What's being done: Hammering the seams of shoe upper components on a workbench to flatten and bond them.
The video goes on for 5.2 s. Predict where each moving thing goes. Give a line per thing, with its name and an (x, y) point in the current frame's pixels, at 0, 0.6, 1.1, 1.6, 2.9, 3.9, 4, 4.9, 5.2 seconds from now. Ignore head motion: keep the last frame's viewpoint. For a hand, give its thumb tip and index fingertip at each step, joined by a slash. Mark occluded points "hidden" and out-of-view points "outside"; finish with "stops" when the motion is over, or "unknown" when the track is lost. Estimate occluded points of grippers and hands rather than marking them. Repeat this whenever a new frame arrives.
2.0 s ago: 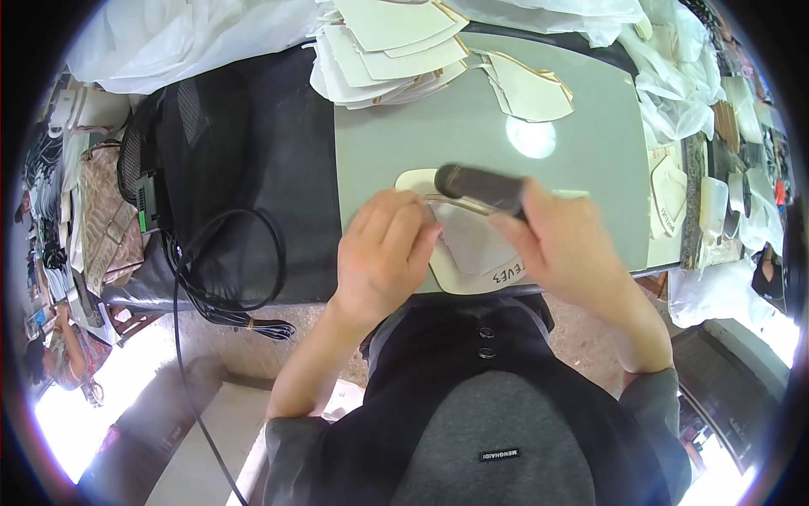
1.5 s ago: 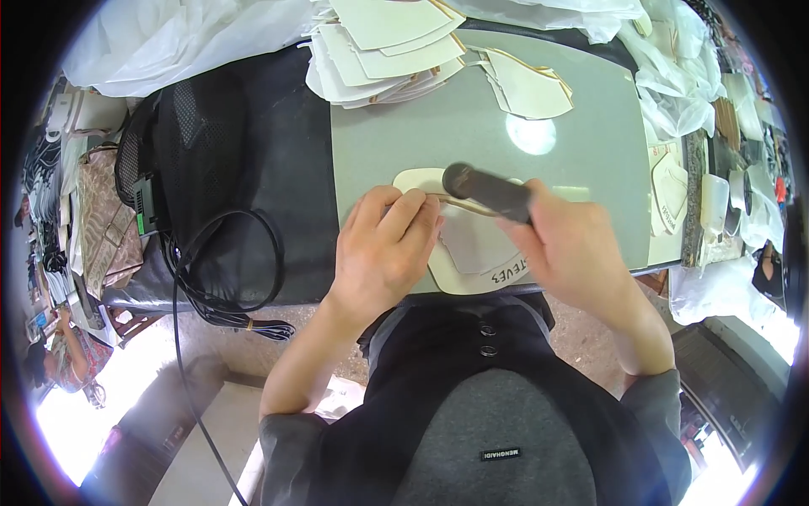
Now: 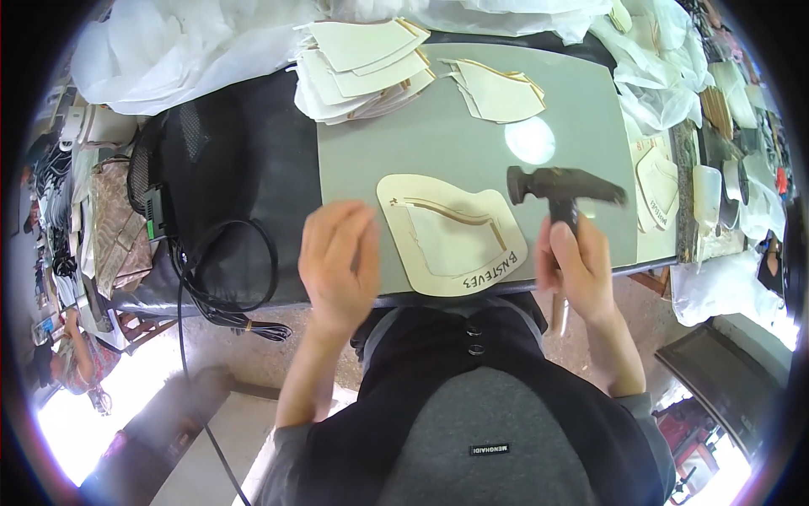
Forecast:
hammer with wooden handle: (562, 213) (523, 202) (524, 193) (520, 193) (528, 194) (551, 188) (548, 188) (515, 191) (516, 191)
white shoe upper piece with tan edge: (453, 238) (442, 233) (354, 145) (347, 51) (354, 55) (325, 72) stops
white shoe upper piece with tan edge: (502, 92) (502, 92) (502, 92) (502, 92) (502, 92) (449, 208) (444, 211) (453, 228) (445, 222)
left hand: (381, 232)/(376, 210) (442, 268)/(417, 233) (369, 161)/(313, 132) (476, 67)/(472, 51) (319, 88)/(361, 44) (443, 207)/(455, 167) (442, 212)/(454, 174) (443, 229)/(450, 188) (428, 222)/(421, 172)
right hand: (546, 221)/(546, 236) (513, 213)/(507, 228) (515, 204)/(507, 219) (510, 206)/(503, 219) (519, 205)/(509, 216) (539, 199)/(524, 214) (537, 197)/(523, 213) (504, 206)/(498, 216) (508, 204)/(498, 215)

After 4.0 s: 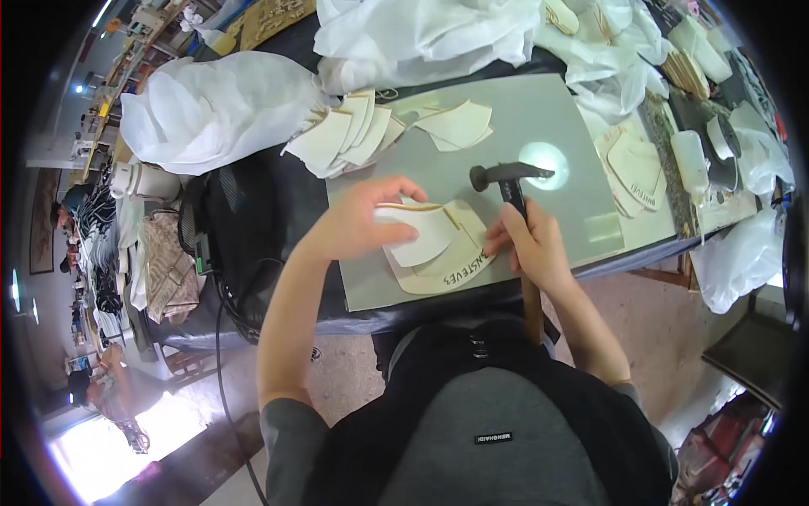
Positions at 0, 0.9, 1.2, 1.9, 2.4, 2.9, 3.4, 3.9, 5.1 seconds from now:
hammer with wooden handle: (513, 199) (482, 207) (481, 206) (494, 196) (473, 206) (497, 247) (502, 246) (494, 235) (474, 246)
white shoe upper piece with tan edge: (420, 231) (437, 247) (430, 243) (435, 250) (441, 252) (448, 254) (449, 258) (451, 257) (437, 260)
left hand: (418, 232)/(425, 203) (428, 249)/(431, 216) (416, 246)/(407, 207) (418, 251)/(406, 219) (432, 244)/(429, 222) (439, 243)/(438, 228) (433, 252)/(448, 241) (434, 251)/(446, 239) (414, 250)/(428, 234)
right hand: (503, 208)/(498, 226) (472, 220)/(473, 231) (474, 218)/(473, 231) (489, 203)/(486, 227) (465, 216)/(479, 235) (489, 266)/(519, 265) (495, 263)/(525, 264) (489, 250)/(522, 251) (472, 263)/(503, 258)

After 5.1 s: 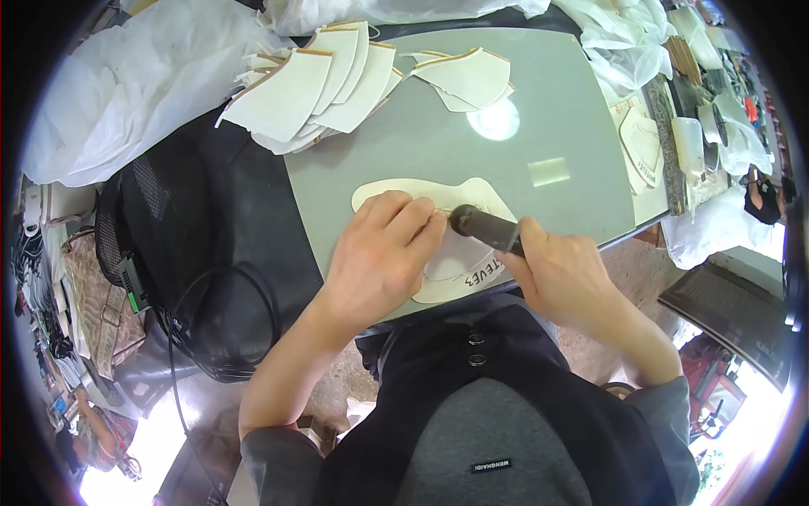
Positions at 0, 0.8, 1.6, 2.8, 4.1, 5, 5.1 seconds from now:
hammer with wooden handle: (499, 234) (488, 235) (497, 226) (464, 214) (522, 214) (480, 203) (483, 201)
white shoe upper piece with tan edge: (451, 253) (445, 254) (441, 250) (438, 250) (440, 243) stops
left hand: (418, 241)/(441, 221) (409, 235)/(426, 213) (397, 239)/(412, 215) (397, 239)/(401, 218) (390, 233)/(371, 198) (396, 206)/(387, 206) (397, 203)/(386, 203)
right hand: (500, 257)/(534, 248) (486, 257)/(521, 249) (491, 254)/(523, 245) (467, 238)/(503, 230) (525, 238)/(555, 229) (474, 219)/(486, 240) (476, 217)/(487, 237)

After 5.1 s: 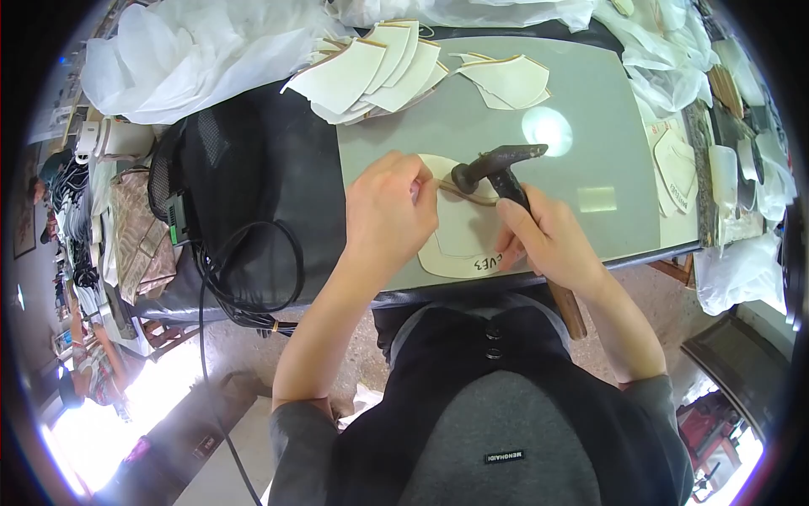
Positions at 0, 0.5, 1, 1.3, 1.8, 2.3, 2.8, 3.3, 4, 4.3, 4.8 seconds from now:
hammer with wooden handle: (509, 190) (509, 187) (549, 183) (550, 163) (547, 163) (551, 159) (554, 161) (559, 158) (541, 171) (528, 177) (546, 182)
cream template marked BNSTEVE3: (464, 221) (462, 217) (467, 219) (467, 219) (467, 219) (467, 219) (467, 219) (467, 219) (467, 219) (467, 219) (470, 239)
white shoe upper piece with tan edge: (463, 223) (462, 218) (464, 217) (463, 215) (458, 207) (354, 62) (342, 58) stops
white shoe upper piece with tan edge: (508, 80) (508, 80) (508, 80) (508, 80) (508, 80) (508, 80) (505, 80) (442, 191) (463, 217) (459, 217) (471, 235)
left hand: (432, 183)/(422, 181) (426, 182)/(420, 173) (382, 194)/(393, 175) (407, 187)/(405, 172) (462, 202)/(437, 166) (344, 82)/(294, 52) (494, 89)/(470, 61) (429, 177)/(444, 150) (455, 215)/(473, 193) (447, 218)/(438, 169) (452, 245)/(444, 199)
right hand: (500, 202)/(510, 226) (501, 199)/(505, 221) (537, 191)/(536, 218) (539, 169)/(538, 196) (535, 172)/(534, 199) (542, 169)/(533, 187) (545, 168)/(532, 183) (551, 166)/(537, 183) (528, 181)/(521, 204) (516, 189)/(512, 202) (539, 206)/(562, 214)

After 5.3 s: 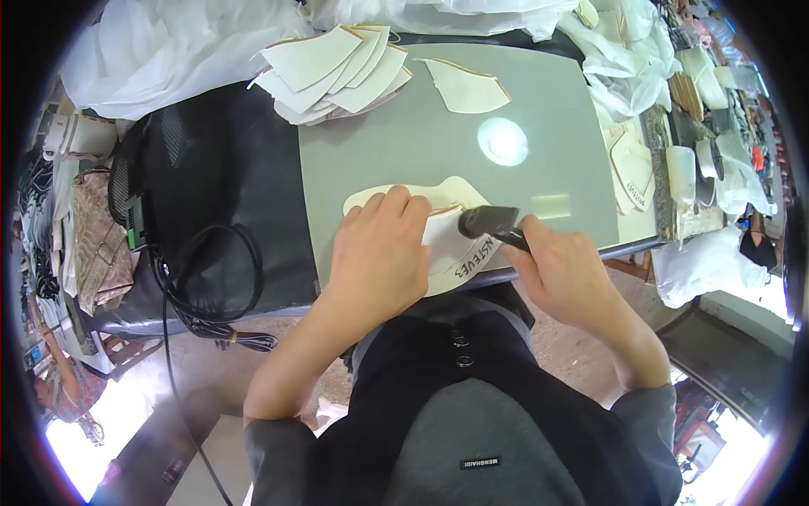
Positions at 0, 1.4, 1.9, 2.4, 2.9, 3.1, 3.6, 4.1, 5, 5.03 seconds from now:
hammer with wooden handle: (504, 230) (505, 215) (490, 219) (477, 225) (465, 226) (469, 220) (458, 222) (452, 214) (441, 215) (444, 208)
cream template marked BNSTEVE3: (436, 237) (435, 236) (431, 235) (424, 237) (420, 237) (419, 237) (417, 237) stops
white shoe upper piece with tan edge: (444, 237) (448, 246) (443, 246) (435, 247) (432, 248) stops
left hand: (419, 249)/(426, 213) (415, 241)/(436, 221) (405, 241)/(422, 219) (397, 237)/(410, 217) (395, 236)/(407, 215) (396, 236)/(404, 218) (396, 248)/(396, 225) (392, 248)/(392, 225) (389, 241)/(391, 224) (389, 241)/(390, 225)
right hand: (504, 250)/(534, 248) (499, 239)/(530, 236) (490, 241)/(521, 237) (478, 246)/(510, 241) (469, 247)/(501, 243) (467, 244)/(499, 241) (458, 243)/(493, 241) (452, 238)/(485, 234) (447, 234)/(482, 228) (447, 232)/(482, 226)

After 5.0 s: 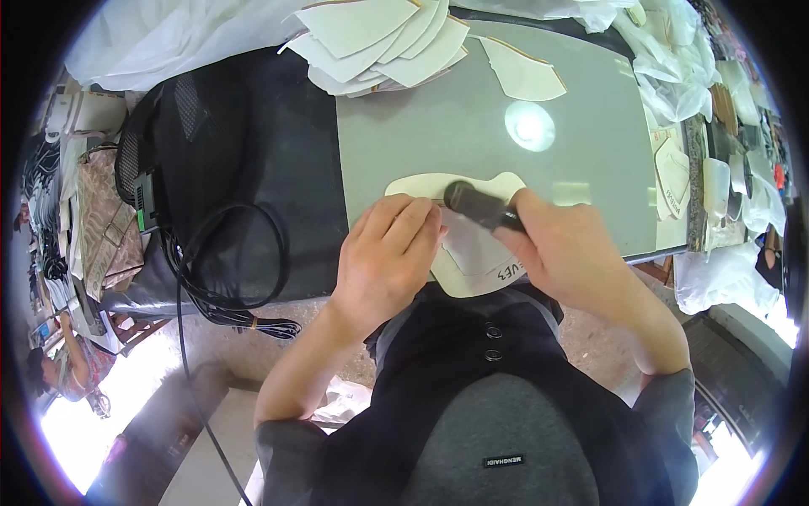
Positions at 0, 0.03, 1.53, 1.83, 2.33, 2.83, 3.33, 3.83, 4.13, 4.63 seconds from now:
hammer with wooden handle: (496, 211) (501, 204) (491, 154) (524, 166) (524, 166) (524, 166) (524, 166) (511, 140) (554, 167) (477, 196)
cream template marked BNSTEVE3: (463, 234) (463, 236) (497, 256) (497, 256) (497, 256) (497, 256) (497, 256) (482, 216) (459, 231) (461, 236)
white shoe upper piece with tan edge: (470, 244) (470, 243) (454, 206) (462, 214) (479, 230) (479, 230) (479, 230) (483, 221) (455, 234) (461, 243)
left hand: (431, 231)/(437, 214) (431, 231)/(436, 215) (412, 196)/(376, 155) (588, 302)/(600, 266) (580, 371)/(581, 336) (489, 375)/(486, 354) (470, 259)/(470, 248) (462, 242)/(479, 214) (426, 249)/(428, 239) (430, 248)/(432, 240)
right hand: (498, 231)/(533, 226) (499, 229)/(534, 225) (475, 156)/(493, 144) (371, 183)/(379, 161) (330, 314)/(324, 298) (400, 353)/(392, 329) (556, 265)/(569, 250) (519, 171)/(529, 151) (560, 192)/(580, 192) (489, 207)/(521, 196)

